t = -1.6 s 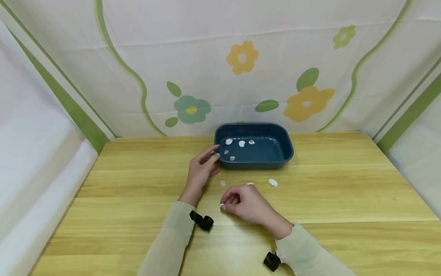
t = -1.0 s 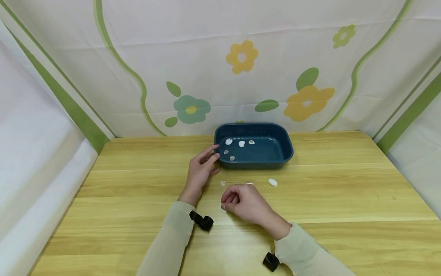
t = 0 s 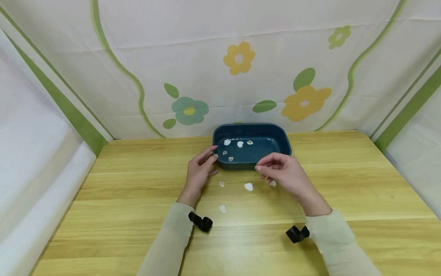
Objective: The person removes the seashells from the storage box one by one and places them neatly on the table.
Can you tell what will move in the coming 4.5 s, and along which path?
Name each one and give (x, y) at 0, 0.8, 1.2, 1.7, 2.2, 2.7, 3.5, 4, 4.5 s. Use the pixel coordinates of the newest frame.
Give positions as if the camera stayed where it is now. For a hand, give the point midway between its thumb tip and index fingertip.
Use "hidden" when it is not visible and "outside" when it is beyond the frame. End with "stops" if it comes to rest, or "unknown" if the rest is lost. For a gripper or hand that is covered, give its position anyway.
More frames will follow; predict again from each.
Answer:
small pinkish seashell: (231, 159) (231, 159) (231, 159) (230, 159) (230, 159) (231, 159) (228, 146) (232, 152) (241, 177)
right hand: (257, 168) (231, 156) (229, 158) (230, 159) (229, 159) (231, 159) (228, 145) (232, 152) (242, 179)

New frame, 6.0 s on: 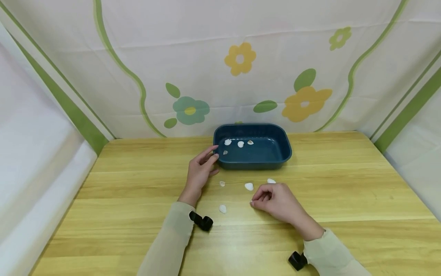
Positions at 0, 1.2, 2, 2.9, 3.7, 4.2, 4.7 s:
right hand: (253, 206) (281, 174) (246, 156) (224, 151) stops

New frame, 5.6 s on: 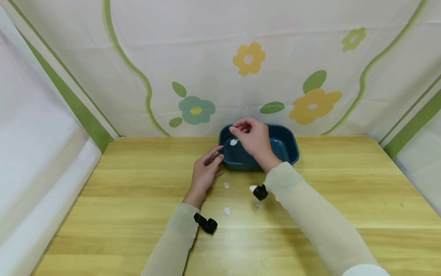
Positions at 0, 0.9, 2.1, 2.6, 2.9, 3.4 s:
small gray-brown seashell: (230, 129) (276, 193) (275, 203) (275, 203) (275, 204) (278, 204)
right hand: (232, 129) (276, 194) (276, 204) (276, 204) (276, 204) (272, 172)

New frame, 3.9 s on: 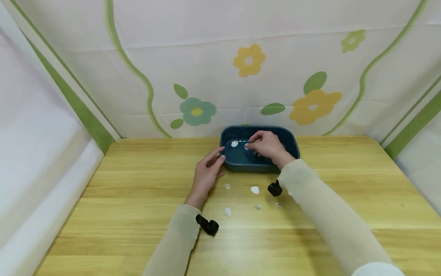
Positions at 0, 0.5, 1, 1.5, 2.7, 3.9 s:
round white seashell: (246, 146) (246, 146) (246, 146) (245, 148) (245, 148) (249, 129)
right hand: (249, 144) (248, 145) (248, 145) (246, 148) (247, 147) (250, 129)

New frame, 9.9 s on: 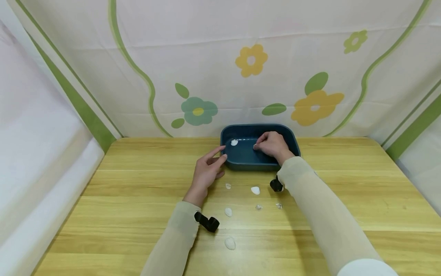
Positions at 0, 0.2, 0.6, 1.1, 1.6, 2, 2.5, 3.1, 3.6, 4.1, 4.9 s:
small white and brown seashell: (256, 146) (255, 146) (255, 146) (256, 145) (256, 144) (259, 128) (267, 145) (266, 217) (261, 235) stops
right hand: (257, 146) (257, 146) (257, 146) (258, 144) (259, 143) (261, 128) (269, 147) (267, 221) (261, 241) (262, 240) (248, 163)

